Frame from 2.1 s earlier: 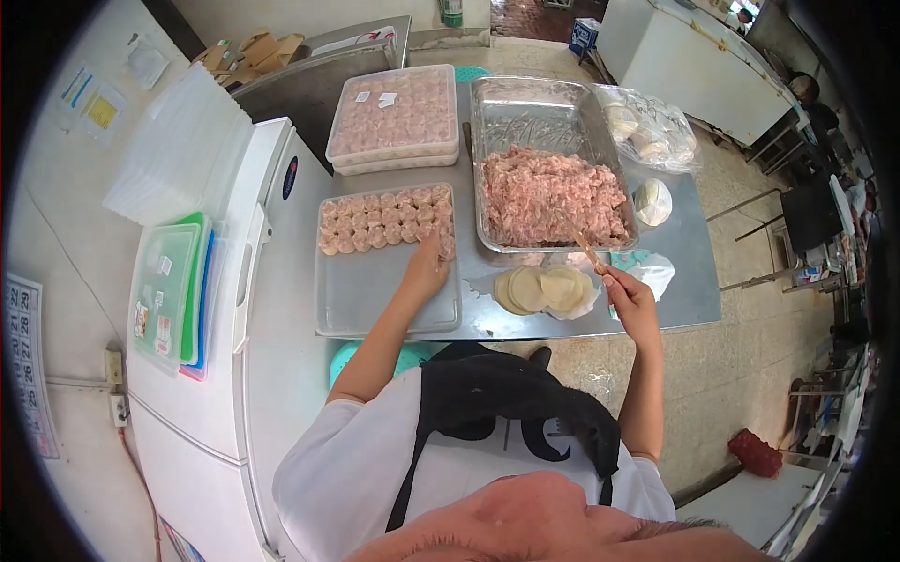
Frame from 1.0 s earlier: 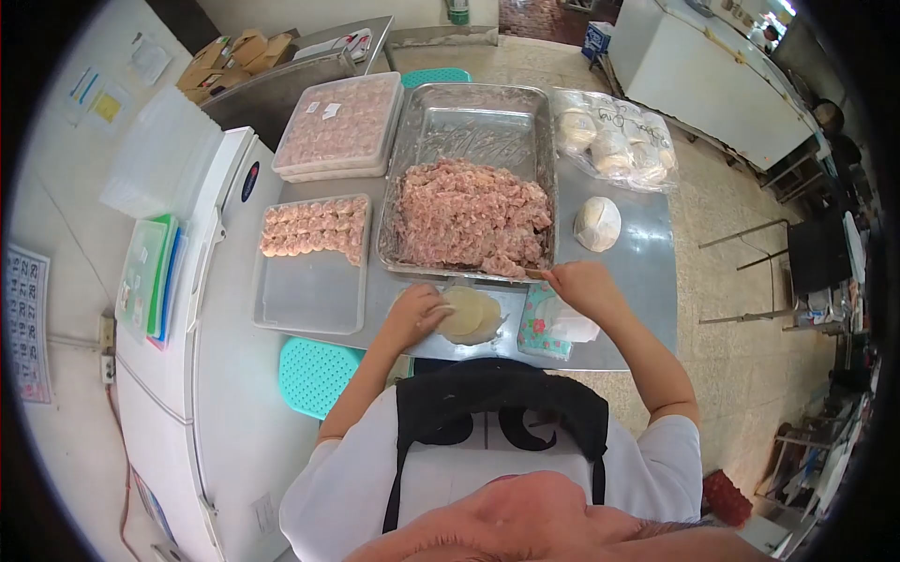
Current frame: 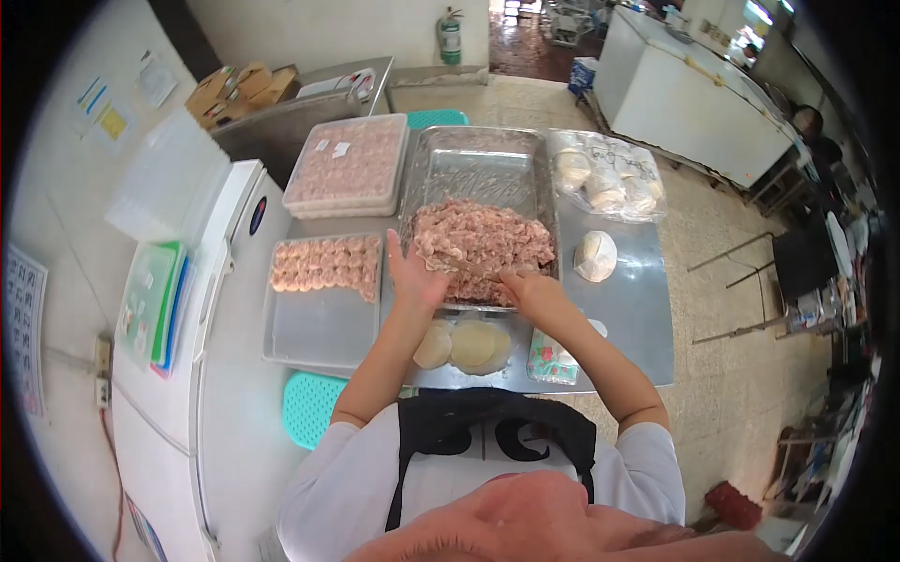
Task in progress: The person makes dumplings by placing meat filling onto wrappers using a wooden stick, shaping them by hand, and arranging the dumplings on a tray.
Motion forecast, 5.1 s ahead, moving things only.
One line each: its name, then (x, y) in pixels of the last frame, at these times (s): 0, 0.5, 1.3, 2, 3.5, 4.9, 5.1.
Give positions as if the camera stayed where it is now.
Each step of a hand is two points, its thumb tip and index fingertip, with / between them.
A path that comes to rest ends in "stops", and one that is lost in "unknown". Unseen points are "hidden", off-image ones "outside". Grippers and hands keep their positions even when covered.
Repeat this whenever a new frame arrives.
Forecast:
wooden stick: (481, 274) (483, 263) (516, 273) (518, 274) (470, 304) (540, 293) (528, 300)
dumpling wrapper / dumpling: (435, 259) (422, 241) (442, 267) (460, 273) (353, 292) stops
left hand: (389, 233)/(436, 221) (426, 255)/(429, 224) (461, 284)/(456, 267) (480, 285)/(470, 267) (358, 302)/(345, 272) (467, 338)/(463, 330) (483, 343)/(478, 333)
right hand: (505, 291)/(504, 279) (507, 282)/(507, 273) (531, 284)/(527, 270) (549, 286)/(546, 273) (479, 326)/(484, 317) (557, 290)/(568, 294) (537, 305)/(551, 308)

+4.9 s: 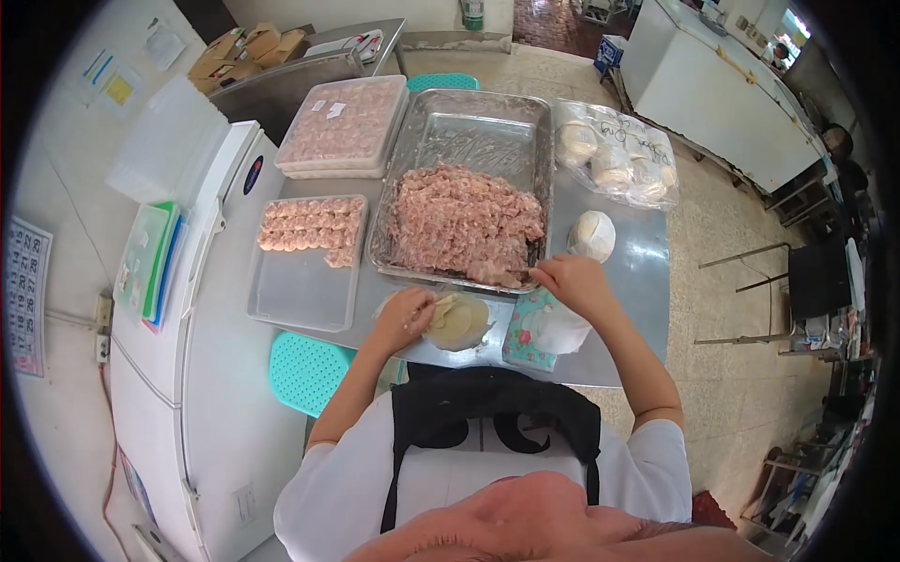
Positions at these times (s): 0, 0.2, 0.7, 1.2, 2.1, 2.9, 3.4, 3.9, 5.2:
wooden stick: (517, 273) (505, 279) (522, 279) (478, 263) (451, 249) (453, 248) (452, 245) (439, 263) (446, 239)
dumpling wrapper / dumpling: (443, 305) (455, 317) (429, 304) (439, 312) (422, 250) (419, 273) (434, 261) (372, 252) (423, 227)
round dumpling wrapper: hidden hidden hidden hidden hidden hidden hidden (409, 283) (436, 320)
left hand: (435, 313)/(433, 303) (454, 319)/(450, 308) (426, 308)/(425, 305) (441, 315)/(450, 315) (421, 252)/(428, 238) (406, 261)/(416, 251) (427, 276)/(432, 261) (352, 239)/(355, 238) (377, 206)/(422, 198)
right hand: (536, 272)/(550, 277) (514, 285)/(530, 290) (537, 276)/(557, 284) (492, 267)/(498, 289) (446, 253)/(439, 263) (442, 264)/(442, 270) (435, 261)/(436, 267) (431, 285)/(430, 290) (464, 259)/(465, 245)

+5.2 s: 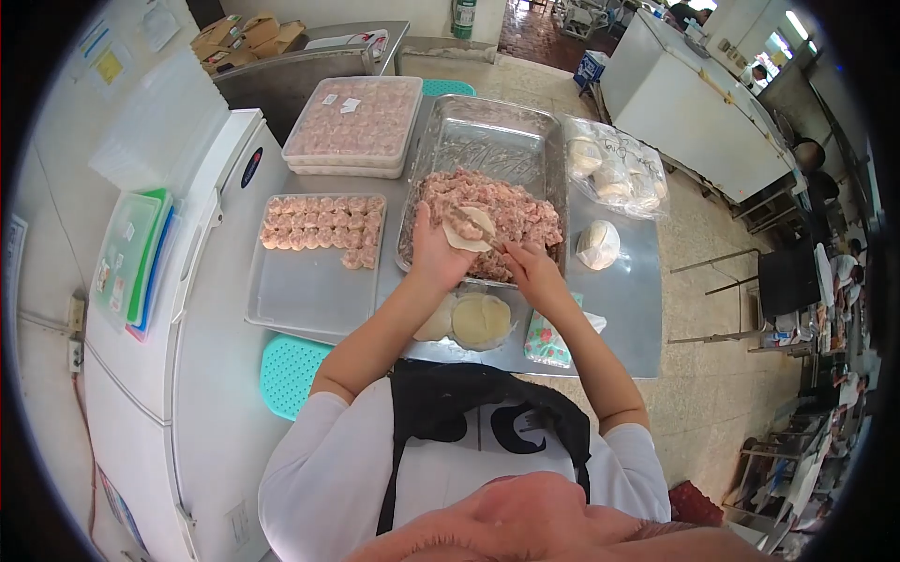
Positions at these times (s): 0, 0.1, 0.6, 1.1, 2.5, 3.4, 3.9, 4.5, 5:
wooden stick: (491, 240) (492, 244) (485, 242) (482, 237) (500, 256) (558, 259) (520, 265) (444, 274) (512, 290)
dumpling wrapper / dumpling: (468, 228) (456, 231) (450, 225) (444, 227) (459, 238) (475, 252) (469, 253) (402, 255) (317, 266)
left hand: (423, 204)/(467, 200) (410, 208)/(454, 203) (402, 194)/(453, 201) (400, 190)/(444, 196) (476, 263)/(476, 239) (493, 265)/(480, 237) (493, 271)/(481, 239) (421, 273)/(411, 247) (322, 276)/(313, 249)
right hand: (509, 260)/(508, 247) (520, 265)/(518, 253) (526, 264)/(522, 248) (521, 264)/(522, 244) (526, 270)/(522, 256) (574, 259)/(571, 253) (556, 280)/(555, 267) (475, 286)/(476, 273) (518, 310)/(511, 308)

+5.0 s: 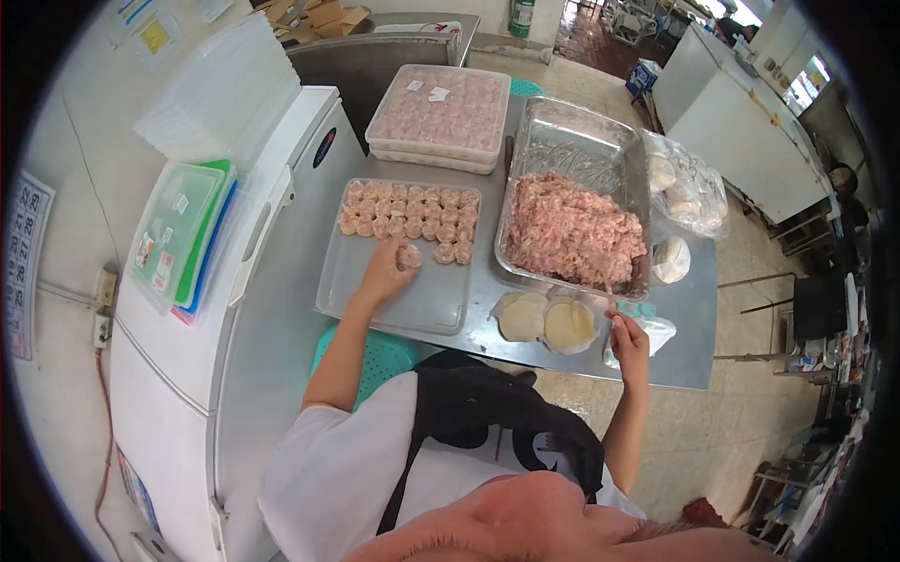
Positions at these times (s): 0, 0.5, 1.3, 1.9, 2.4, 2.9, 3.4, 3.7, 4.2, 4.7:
wooden stick: (610, 298) (640, 284) (652, 266) (629, 271) (626, 243) (615, 269) (637, 271) (631, 265) (628, 259) (622, 258)
dumpling wrapper / dumpling: (409, 257) (429, 244) (407, 250) (589, 257) (570, 236) (576, 243) (533, 216) (405, 238) (430, 246) hidden
left hand: (415, 268)/(405, 239) (436, 252)/(421, 214) (421, 255)/(402, 237) (605, 278)/(606, 253) (593, 258)/(583, 242) (591, 268)/(591, 243) (550, 245)/(544, 214) (413, 246)/(402, 220) (440, 253)/(420, 218) (478, 267)/(480, 239)
right hand: (616, 317)/(606, 315) (649, 309)/(639, 308) (672, 294)/(662, 301) (653, 282)/(649, 274) (652, 268)/(654, 258) (644, 283)/(643, 272) (649, 271)/(647, 264) (632, 258)/(621, 256) (630, 259)/(622, 255) (655, 271)/(655, 268)

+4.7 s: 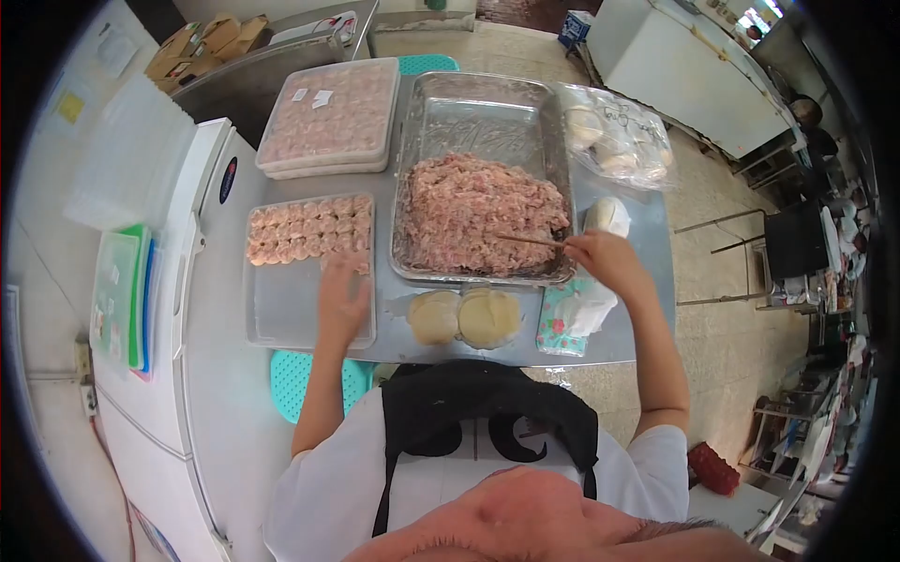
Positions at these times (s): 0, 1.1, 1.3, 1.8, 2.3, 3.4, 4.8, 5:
wooden stick: (530, 240) (548, 247) (527, 268) (526, 270) (519, 236) (504, 249) (522, 234) (575, 242)
dumpling wrapper / dumpling: hidden (438, 292) (437, 296) (426, 280) (475, 239) (453, 235) (472, 243) (497, 257)
left hand: (366, 283)/(360, 255) (433, 287)/(445, 284) (427, 296)/(428, 283) (415, 272)/(425, 257) (445, 212)/(466, 206) (409, 203)/(450, 203) (483, 254)/(461, 227) (511, 264)/(495, 209)
right hand: (571, 250)/(573, 245) (554, 251)/(567, 250) (536, 271)/(551, 271) (540, 274)/(548, 273) (532, 245)/(520, 251) (537, 272)/(537, 258) (560, 243)/(557, 235) (591, 245)/(586, 235)

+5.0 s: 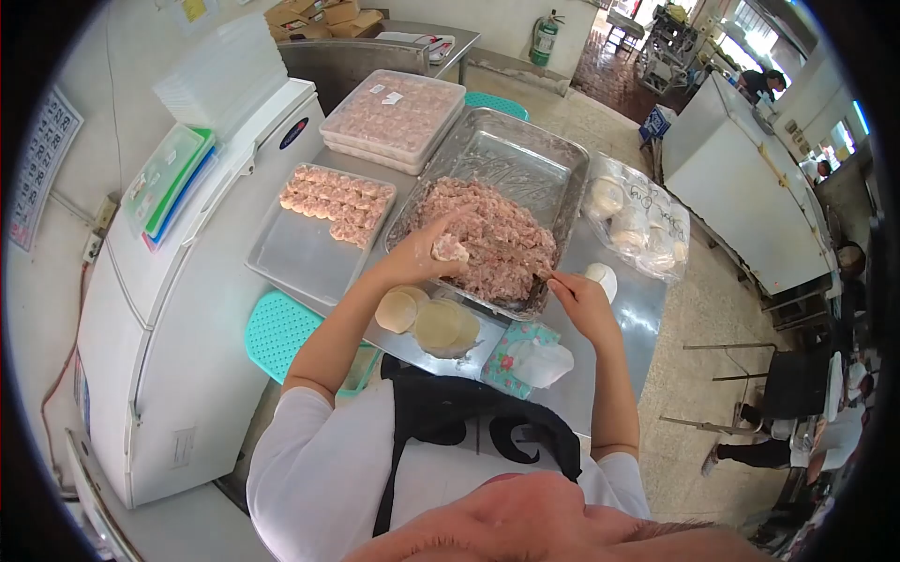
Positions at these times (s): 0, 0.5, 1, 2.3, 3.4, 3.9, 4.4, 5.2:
wooden stick: (540, 278) (465, 267) (371, 249) (450, 294) (532, 280) (524, 295) (506, 298) (504, 290)
dumpling wrapper / dumpling: (450, 249) (433, 244) (332, 230) (323, 227) stops
round dumpling wrapper: hidden hidden hidden hidden (451, 322) (441, 321) (418, 309) (401, 291)
left hand: (465, 266)/(469, 217) (450, 265)/(454, 239) (351, 250)/(350, 222) (330, 233)/(323, 204) (445, 329)/(444, 321) (436, 306)/(435, 302) (409, 288)/(413, 291) (403, 274)/(406, 271)
right hand: (553, 285)/(554, 277) (500, 294)/(504, 282) (394, 280)/(404, 270) (467, 318)/(472, 310) (535, 288)/(549, 296) (519, 312)/(533, 317) (524, 307)/(533, 313) (508, 294)/(519, 299)

